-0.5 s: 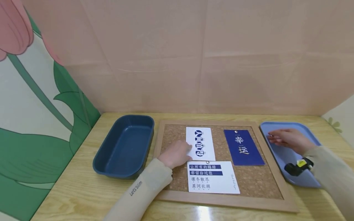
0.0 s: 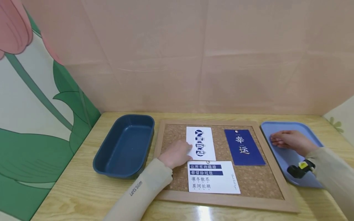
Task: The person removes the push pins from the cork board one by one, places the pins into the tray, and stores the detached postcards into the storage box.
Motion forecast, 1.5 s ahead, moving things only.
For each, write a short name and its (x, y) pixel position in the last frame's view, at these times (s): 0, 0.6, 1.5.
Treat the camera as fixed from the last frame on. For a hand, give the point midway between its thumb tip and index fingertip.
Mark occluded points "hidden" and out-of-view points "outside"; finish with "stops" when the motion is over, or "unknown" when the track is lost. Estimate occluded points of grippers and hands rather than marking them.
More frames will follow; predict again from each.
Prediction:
right hand: (277, 138) (278, 135) (255, 130)

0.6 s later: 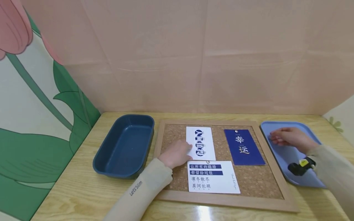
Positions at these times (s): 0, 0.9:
right hand: (278, 135) (255, 130)

